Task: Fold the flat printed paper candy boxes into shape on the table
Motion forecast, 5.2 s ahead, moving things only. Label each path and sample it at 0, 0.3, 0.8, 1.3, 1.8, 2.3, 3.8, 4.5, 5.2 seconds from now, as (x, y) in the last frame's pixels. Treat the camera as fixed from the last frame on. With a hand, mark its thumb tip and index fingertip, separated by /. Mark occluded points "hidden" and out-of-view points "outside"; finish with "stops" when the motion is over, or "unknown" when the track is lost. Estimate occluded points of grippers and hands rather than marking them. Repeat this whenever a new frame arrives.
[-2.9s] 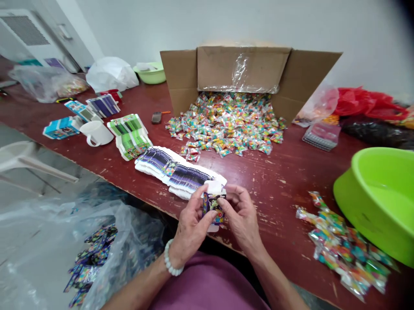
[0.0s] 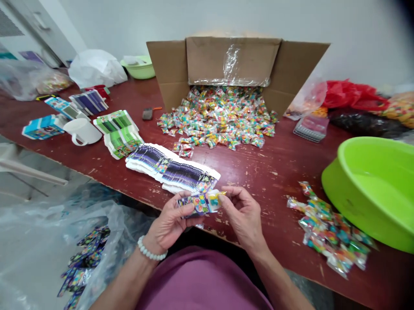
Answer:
purple printed paper candy box: (194, 205) (202, 227) (199, 215) (201, 216) (199, 221) (200, 220) hidden hidden hidden
purple printed paper candy box: (206, 183) (206, 183) (206, 183) (206, 183) (206, 183) (206, 183) (205, 186) (198, 222) (201, 216)
small clear candy packet: (214, 200) (207, 206) (205, 204) hidden hidden hidden hidden hidden hidden
left hand: (198, 206)/(193, 195) (211, 230)/(216, 208) (208, 220)/(211, 202) (198, 196)/(212, 199) (195, 191)/(214, 196) (197, 192)/(213, 197) (125, 215)/(118, 203) (201, 237)/(222, 225) (211, 232)/(216, 233)
right hand: (220, 194)/(222, 191) (213, 200)/(210, 201) (214, 199)/(211, 201) (215, 196)/(216, 194) (207, 204)/(205, 206) (203, 203)/(207, 206) (207, 184)/(217, 174) (205, 206)/(206, 185) (208, 216)/(204, 206)

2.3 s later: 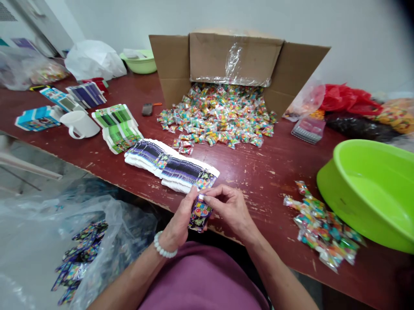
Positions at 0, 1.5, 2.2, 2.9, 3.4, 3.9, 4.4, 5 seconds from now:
purple printed paper candy box: (204, 180) (204, 183) (199, 214) (203, 209) (201, 222) (207, 206) (207, 214) (204, 214)
left hand: (197, 187)/(213, 193) (124, 208)/(117, 197) (202, 229)/(222, 219) (211, 225)/(215, 227) (216, 230)/(214, 232) (209, 209)/(195, 185) (206, 205)/(209, 198) (202, 192)/(216, 203)
right hand: (204, 197)/(207, 201) (206, 181)/(216, 171) (206, 200)/(206, 180) (208, 210)/(204, 200) (211, 219)/(213, 218) (215, 194)/(214, 188) (214, 197)/(215, 200) (214, 199)/(211, 202)

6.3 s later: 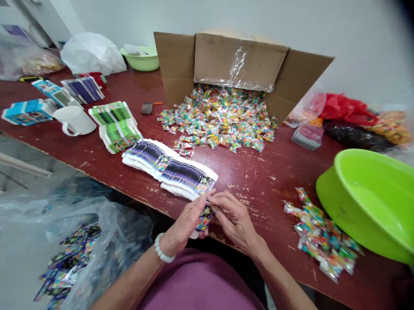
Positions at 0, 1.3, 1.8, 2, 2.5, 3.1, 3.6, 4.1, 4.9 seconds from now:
purple printed paper candy box: (204, 219) (190, 220) (192, 221) (191, 225) (191, 225) (190, 224) (191, 227) (189, 222) (181, 241)
small clear candy packet: hidden (222, 188) (199, 209) hidden hidden hidden hidden hidden hidden
left hand: (207, 196)/(214, 192) (197, 222)/(202, 211) (191, 200)/(207, 206) (196, 204)/(207, 212) (196, 209)/(203, 204) (190, 196)/(207, 200) (197, 205)/(206, 199) (192, 204)/(202, 200) (183, 211)/(193, 212)
right hand: (214, 208)/(205, 204) (228, 187)/(229, 185) (209, 200)/(207, 195) (197, 211)/(199, 203) (195, 210)/(195, 205) (195, 209)/(195, 211) (199, 213)/(197, 216) (217, 196)/(205, 204) (183, 249)/(179, 215)

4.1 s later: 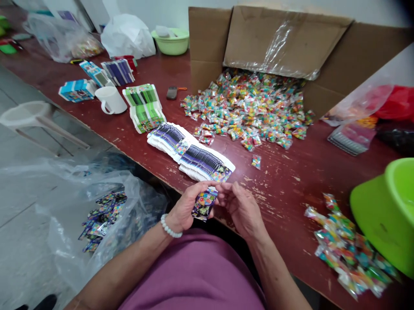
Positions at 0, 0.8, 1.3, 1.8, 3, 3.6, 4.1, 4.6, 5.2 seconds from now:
purple printed paper candy box: (204, 203) (196, 217) (191, 216) hidden hidden hidden hidden hidden hidden
purple printed paper candy box: (221, 174) (221, 174) (221, 174) (221, 174) (232, 182) (222, 191) (209, 204) (225, 204) (225, 203)
small open cardboard carton: hidden hidden hidden (98, 285) (98, 285) (98, 285) (93, 270) (106, 246) (140, 215)
left hand: (209, 187)/(218, 185) (200, 191)/(208, 195) (201, 205)/(200, 194) unknown
right hand: (235, 184)/(222, 189) (196, 225)/(196, 194) (189, 223)/(185, 194) (223, 199)/(229, 177) (247, 169)/(245, 168) (225, 184)/(228, 171) (214, 190)/(213, 181) (223, 188)/(223, 182) (224, 187)/(224, 182)

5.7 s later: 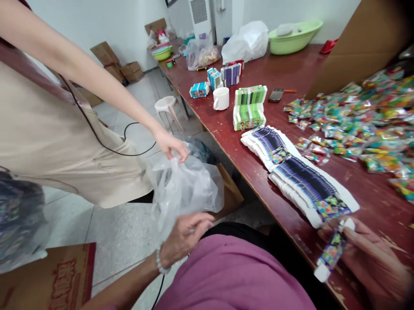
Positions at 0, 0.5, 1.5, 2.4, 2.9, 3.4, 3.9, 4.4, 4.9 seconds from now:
purple printed paper candy box: (334, 250) (325, 244) (246, 219) hidden hidden hidden hidden hidden (222, 206)
large clear plastic liner bag: (186, 191) (193, 192) (202, 199) (205, 199) (204, 203) (204, 203) (205, 195) (207, 192) (191, 193)
left hand: (203, 219)/(209, 215) (222, 208)/(218, 200) (209, 220)/(211, 206) (191, 198)/(188, 195) (213, 219)/(213, 215) (217, 214)/(217, 210) (210, 191)/(210, 182) (211, 192)/(210, 184) (221, 207)/(236, 214)
right hand: (340, 226)/(334, 223) (335, 228)/(339, 223) (234, 199)/(234, 187) (247, 198)/(244, 184) (245, 198)/(244, 181) (243, 198)/(241, 181) (244, 207)/(236, 201) (244, 204)/(236, 195) (226, 175)/(227, 172)

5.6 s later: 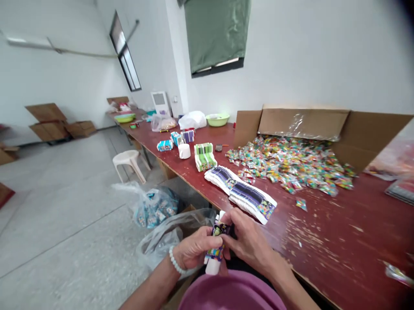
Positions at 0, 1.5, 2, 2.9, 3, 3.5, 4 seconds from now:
purple printed paper candy box: (217, 242) (244, 228) (240, 246) (234, 240) (234, 241) (258, 245) (232, 251)
left hand: (222, 242)/(229, 249) (250, 227)/(238, 202) (246, 233)/(240, 220) (240, 218)/(244, 239) (236, 214)/(243, 235) (258, 231)/(258, 232) (234, 253)/(236, 247)
right hand: (226, 233)/(224, 227) (251, 215)/(247, 209) (247, 222)/(242, 216) (238, 220)/(238, 226) (238, 220)/(236, 225) (274, 201)/(269, 198) (295, 194)/(296, 195)

